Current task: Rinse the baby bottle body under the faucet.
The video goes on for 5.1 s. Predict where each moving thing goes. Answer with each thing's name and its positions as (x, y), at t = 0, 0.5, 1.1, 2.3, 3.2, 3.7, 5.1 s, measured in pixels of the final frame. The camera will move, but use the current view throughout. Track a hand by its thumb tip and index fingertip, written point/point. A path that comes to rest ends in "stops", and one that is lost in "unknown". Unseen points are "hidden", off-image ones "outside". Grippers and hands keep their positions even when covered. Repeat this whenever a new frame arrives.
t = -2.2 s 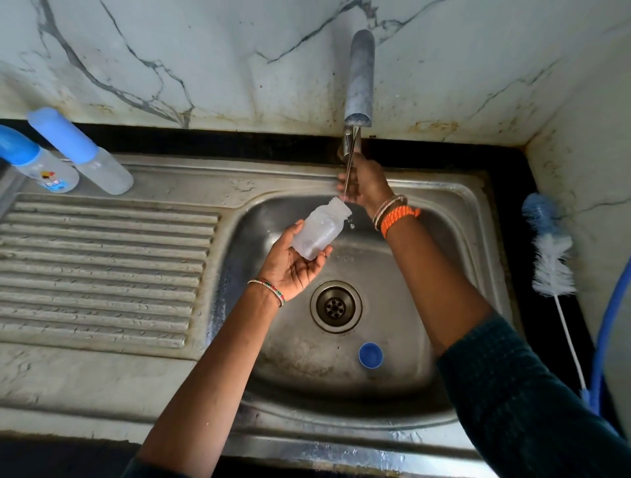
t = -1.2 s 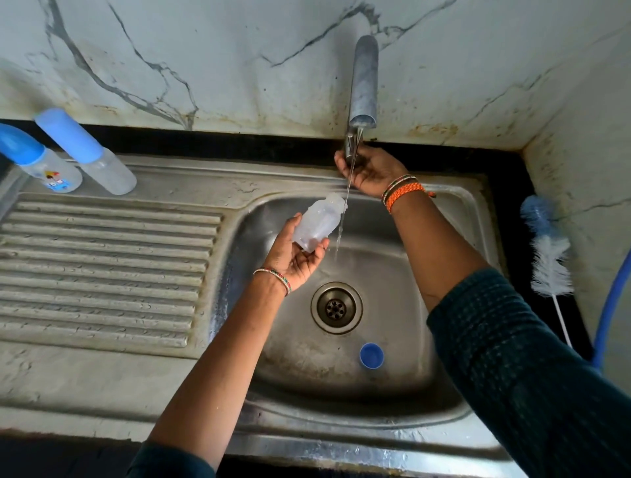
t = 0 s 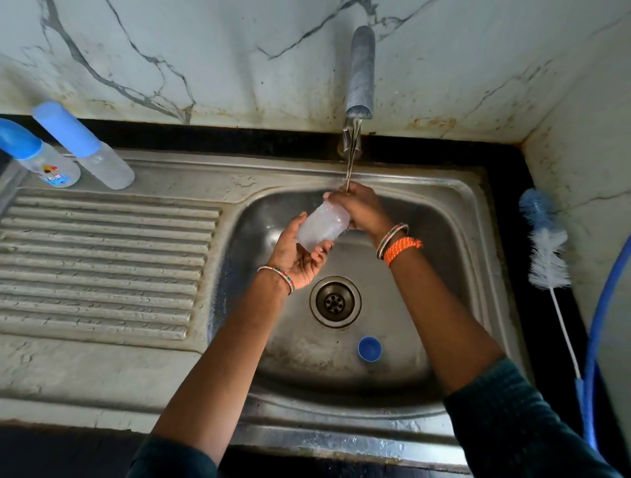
translucent baby bottle body: (323, 225) (323, 227) (335, 225) (326, 205) (326, 207) (330, 213) (337, 199)
left hand: (310, 214)/(333, 239) (308, 225)/(335, 251) (325, 211)/(341, 232) (311, 189)/(319, 209) (306, 196)/(326, 220) (308, 197)/(317, 210) (308, 192)/(324, 204)
right hand: (327, 193)/(336, 198) (331, 203)/(332, 211) (337, 180)/(340, 202) (380, 211)/(346, 198) (388, 208)/(341, 186) (335, 187)/(330, 206) (334, 170)/(348, 160)

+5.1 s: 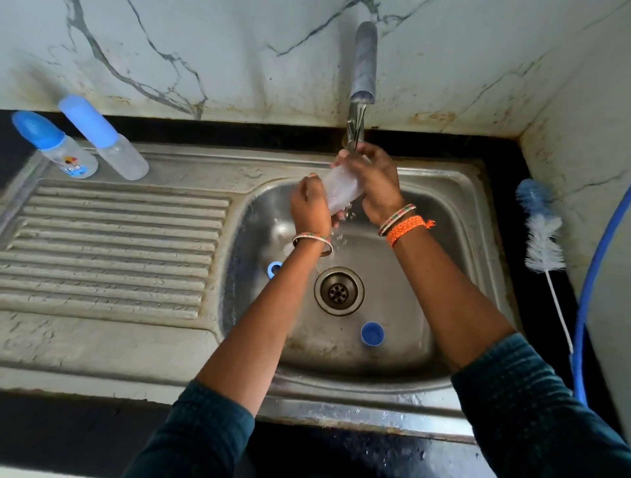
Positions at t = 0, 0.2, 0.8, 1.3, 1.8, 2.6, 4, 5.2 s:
translucent baby bottle body: (341, 186) (338, 173) (351, 171) (348, 176) (338, 166) (330, 167) (349, 181) (324, 197)
left hand: (314, 180)/(329, 191) (328, 193)/(353, 194) (335, 184)/(359, 193) (330, 144)/(363, 158) (313, 132)/(349, 147) (340, 151)/(331, 142) (348, 224)/(317, 175) (309, 183)/(313, 192)
right hand: (339, 158)/(352, 149) (330, 173)/(330, 136) (337, 168)/(335, 151) (368, 134)/(361, 164) (355, 161)/(353, 148) (349, 186)/(343, 178) (338, 173)/(357, 162) (334, 170)/(337, 193)

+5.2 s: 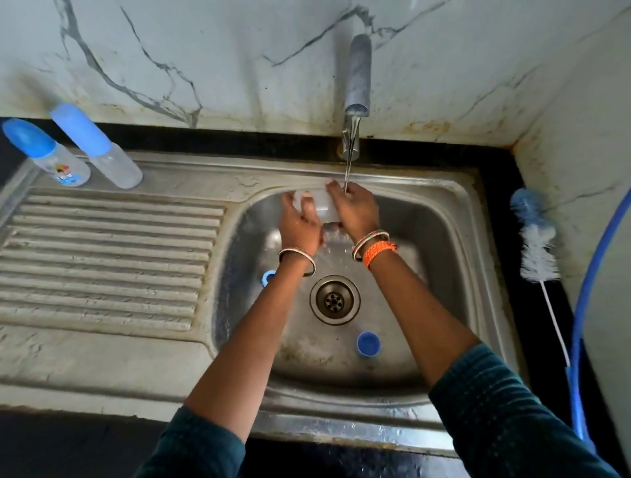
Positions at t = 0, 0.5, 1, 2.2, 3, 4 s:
translucent baby bottle body: (319, 206) (339, 208) (343, 185) (336, 198) (322, 188) (320, 197)
left hand: (304, 193)/(309, 201) (315, 205)/(336, 212) (316, 188)/(345, 206) (316, 186)/(341, 206) (293, 177)/(305, 197) (297, 198)/(307, 192)
right hand: (329, 179)/(332, 202) (343, 180)/(343, 186) (339, 163)/(342, 167) (323, 186)/(333, 170) (334, 187)/(333, 183) (339, 185)/(329, 190)

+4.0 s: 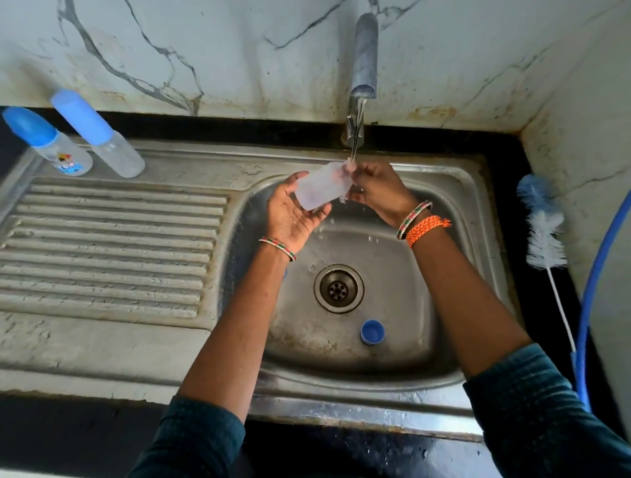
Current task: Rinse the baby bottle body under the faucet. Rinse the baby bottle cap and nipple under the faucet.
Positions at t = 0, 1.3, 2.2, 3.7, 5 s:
translucent baby bottle body: (324, 184) (339, 201) (346, 196) outside outside
left hand: (301, 185)/(311, 179) (302, 213)/(309, 208) (329, 178)/(337, 181) outside (250, 225)/(249, 223)
right hand: (343, 171)/(334, 177) (326, 189)/(342, 182) (352, 205)/(341, 198) outside (271, 271)/(278, 257)

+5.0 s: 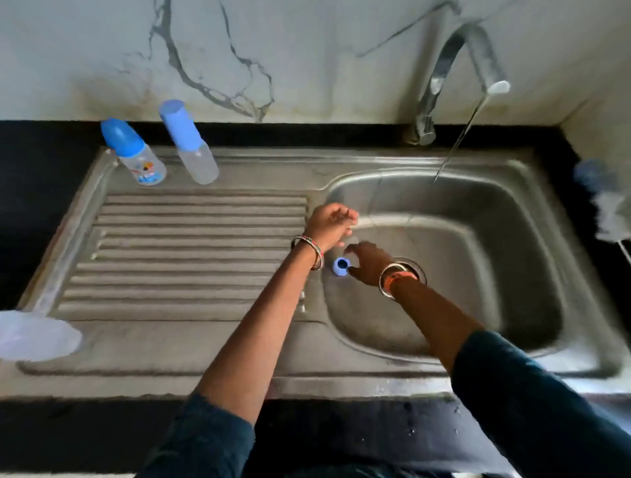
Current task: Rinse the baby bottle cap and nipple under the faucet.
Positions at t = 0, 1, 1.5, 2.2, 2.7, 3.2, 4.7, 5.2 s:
blue bottle screw ring: (341, 266) (435, 178) (433, 172) (429, 163) (435, 161) (451, 168) (441, 161) (443, 160)
left hand: (350, 219)/(356, 216) (424, 168)/(436, 175) (430, 155)/(436, 175) (417, 150)/(431, 169) (425, 151)/(441, 168) (444, 166)/(477, 171) (434, 155)/(431, 170) (439, 173)/(439, 146)
right hand: (349, 266)/(350, 253) (434, 172)/(436, 177) (438, 152)/(422, 169) (443, 193)/(428, 164) (459, 204)/(436, 164) (440, 178)/(443, 163) (448, 145)/(439, 154) (445, 172)/(452, 150)

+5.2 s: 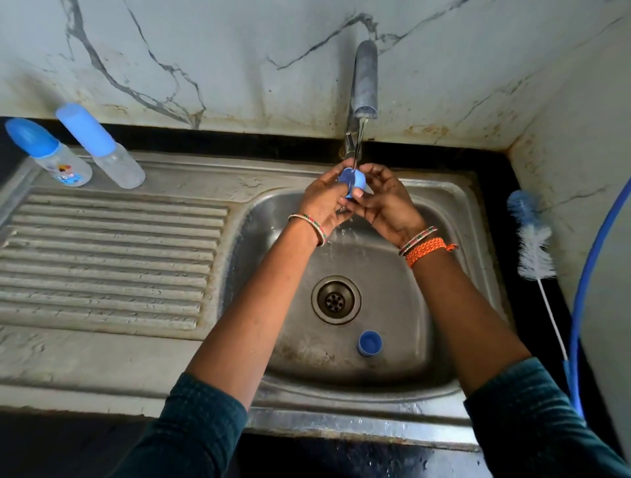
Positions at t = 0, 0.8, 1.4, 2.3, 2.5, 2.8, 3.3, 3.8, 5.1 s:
blue bottle screw ring: (352, 181) (351, 206) (342, 187) (347, 188) (338, 191) (351, 190) (352, 201) (352, 200) (348, 209)
left hand: (348, 194)/(353, 166) (339, 200)/(339, 198) (331, 177)/(345, 181) (347, 183)/(353, 196) (336, 195)/(346, 207) (347, 199)/(350, 224) (338, 185)/(348, 174) (350, 207)/(348, 199) (326, 217)/(342, 217)
right hand: (352, 194)/(357, 172) (358, 191)/(355, 195) (343, 191)/(341, 193) (353, 182)/(365, 190) (343, 183)/(352, 189) (345, 186)/(342, 182) (354, 167)/(349, 203) (352, 218)/(345, 180) (354, 185)/(342, 213)

